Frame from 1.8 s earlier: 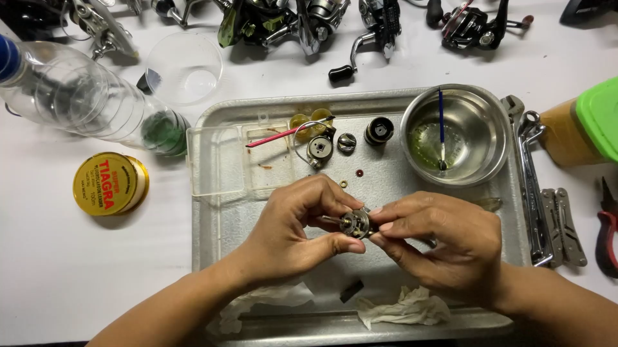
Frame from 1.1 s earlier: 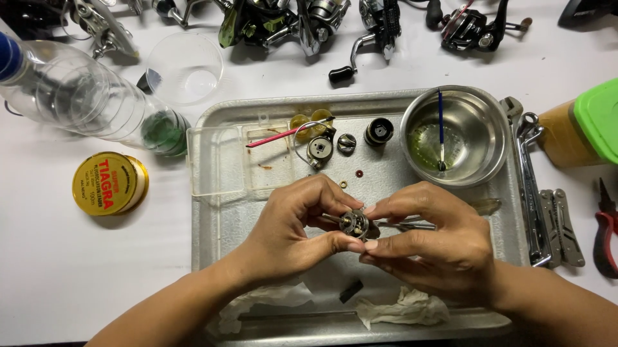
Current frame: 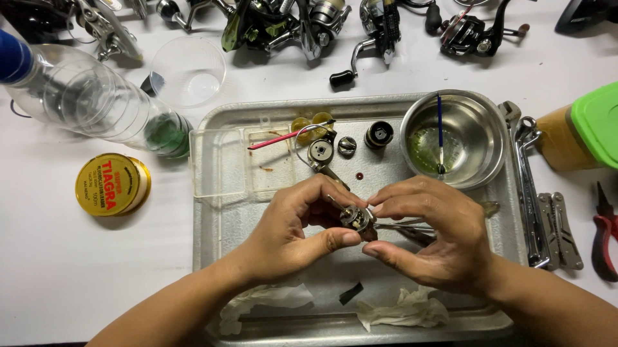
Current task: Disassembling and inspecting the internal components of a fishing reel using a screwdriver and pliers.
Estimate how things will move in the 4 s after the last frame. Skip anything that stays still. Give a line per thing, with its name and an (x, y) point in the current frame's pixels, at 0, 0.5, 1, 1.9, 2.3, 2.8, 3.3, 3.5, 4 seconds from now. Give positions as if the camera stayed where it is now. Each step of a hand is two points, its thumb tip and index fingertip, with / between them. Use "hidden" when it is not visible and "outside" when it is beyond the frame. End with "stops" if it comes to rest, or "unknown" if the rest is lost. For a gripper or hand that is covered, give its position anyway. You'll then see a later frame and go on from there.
bronze fishing reel body: (356, 219) (356, 217) (352, 212) (336, 183) (322, 174) (312, 176) (323, 195) (323, 197) (323, 192)
short screwdriver with pink handle: (410, 228) (410, 228) (410, 228) (410, 228) (410, 228) (410, 228) (432, 231) (438, 236) (464, 243)
left hand: (356, 237)/(353, 209) (346, 223)/(355, 206) (353, 234)/(358, 202) (323, 185)/(341, 153) (307, 180)/(313, 144) (292, 170)/(301, 154) (302, 197)/(311, 171) (304, 197)/(312, 173) (303, 192)/(307, 171)
right hand: (362, 249)/(377, 213) (360, 250)/(365, 204) (366, 244)/(375, 202) (442, 203)/(423, 204) (467, 196)/(446, 193) (447, 241)/(457, 235) (449, 244)/(444, 223) (449, 244)/(452, 229) (482, 253)/(470, 242)

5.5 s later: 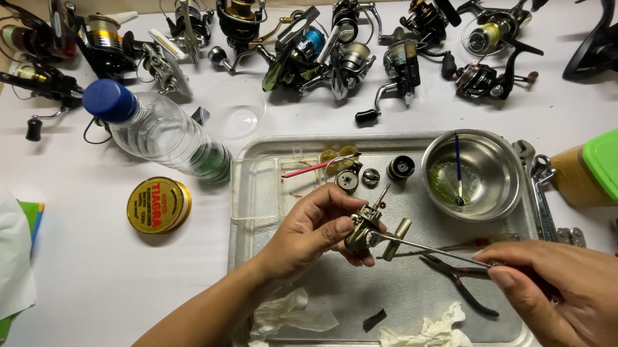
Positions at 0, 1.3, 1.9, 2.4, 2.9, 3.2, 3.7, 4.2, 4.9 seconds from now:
bronze fishing reel body: (365, 231) (342, 202) (332, 200) (339, 203) (356, 215) (362, 221) (363, 218) (359, 213) (361, 221)
short screwdriver with pink handle: (464, 258) (458, 279) (449, 306) stops
long thin screwdriver: (451, 248) (451, 248) (451, 248) (456, 250) (509, 269) (504, 273) (498, 271) (495, 263) (496, 251)
left hand: (350, 223)/(360, 210) (325, 197)/(320, 191) (315, 191)/(315, 183) (324, 198)/(321, 188) (343, 219)/(332, 205) (348, 230)/(336, 213) (351, 235)/(337, 216) (349, 228)/(336, 215) (348, 219)/(345, 210)
right hand: (499, 270)/(477, 255) (473, 286)/(469, 266) (455, 319)/(456, 295) (484, 252)/(493, 242) (569, 293)/(551, 268) (552, 298)/(534, 274) (545, 289)/(521, 271) (532, 286)/(523, 260) (525, 271)/(533, 251)

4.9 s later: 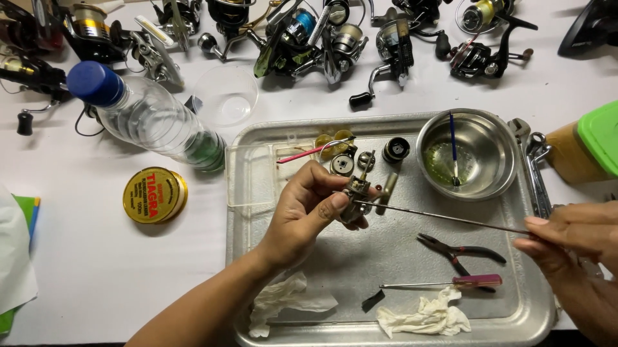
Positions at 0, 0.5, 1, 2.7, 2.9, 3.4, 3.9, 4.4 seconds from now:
bronze fishing reel body: (356, 200) (358, 206) (358, 205) (354, 198) (354, 200) (352, 196) (350, 194) (347, 191)
long thin screwdriver: (492, 227) (508, 255) (518, 273) (494, 270) (494, 269) (489, 261) (483, 254) (477, 248)
left hand: (344, 198)/(341, 190) (343, 198)/(342, 192) (342, 196)/(339, 191) (339, 191)/(334, 189) (340, 194)/(334, 190) (339, 196)/(332, 189) (340, 194)/(330, 189) (337, 198)/(325, 187)

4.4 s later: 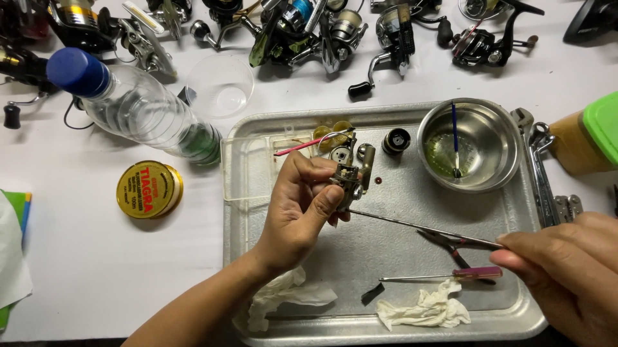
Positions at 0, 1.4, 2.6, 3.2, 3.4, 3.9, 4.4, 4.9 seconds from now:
bronze fishing reel body: (347, 184) (290, 136) (294, 137) stops
long thin screwdriver: (481, 242) (404, 153) (406, 156) (404, 161) (401, 161) (404, 160) (402, 162) (398, 167)
left hand: (336, 191)/(324, 181) (286, 143)/(276, 136) (292, 145)/(280, 136) (289, 143)/(280, 133) (289, 143)/(280, 133) (291, 145)/(281, 135) stops
right hand: (494, 260)/(499, 241) (422, 158)/(432, 148) (411, 165)/(427, 153) (408, 170)/(426, 159) (408, 169)/(414, 160) (407, 169)/(412, 154) (409, 162)/(412, 155) (402, 168)/(400, 164)

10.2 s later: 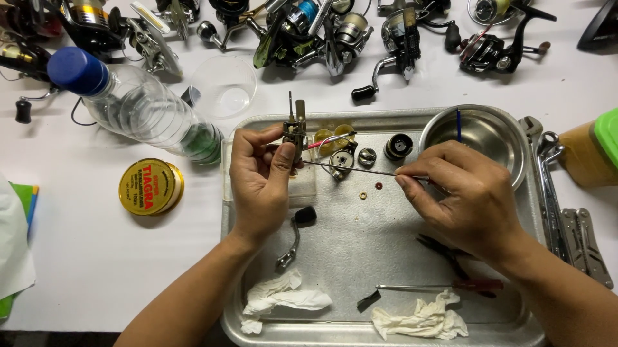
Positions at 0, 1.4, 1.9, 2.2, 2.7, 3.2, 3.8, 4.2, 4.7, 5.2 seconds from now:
bronze fishing reel body: (294, 140) (293, 140) (290, 138) (285, 136) (280, 140) (274, 137) (271, 137) (270, 136) (264, 134) (214, 125)
long thin screwdriver: (399, 175) (400, 174) (400, 177) (389, 136) (312, 121) (301, 121) (302, 113) (299, 116) (296, 114) (287, 130)
left hand: (290, 148)/(280, 138) (286, 145)/(278, 137) (284, 143)/(276, 136) (281, 144)/(270, 138) (277, 151)/(264, 141) (268, 142)/(259, 135) (266, 144)/(255, 136) (262, 147)/(252, 138) (254, 146)/(245, 138) (204, 140)/(200, 135)
right hand: (400, 174)/(401, 172) (410, 174)/(404, 173) (409, 176)/(403, 175) (392, 165)/(382, 165) (296, 161)/(297, 159) (283, 155)/(290, 160) (284, 154)/(290, 154) (282, 153)/(289, 156) (282, 151)/(285, 152) (292, 156)/(292, 154)

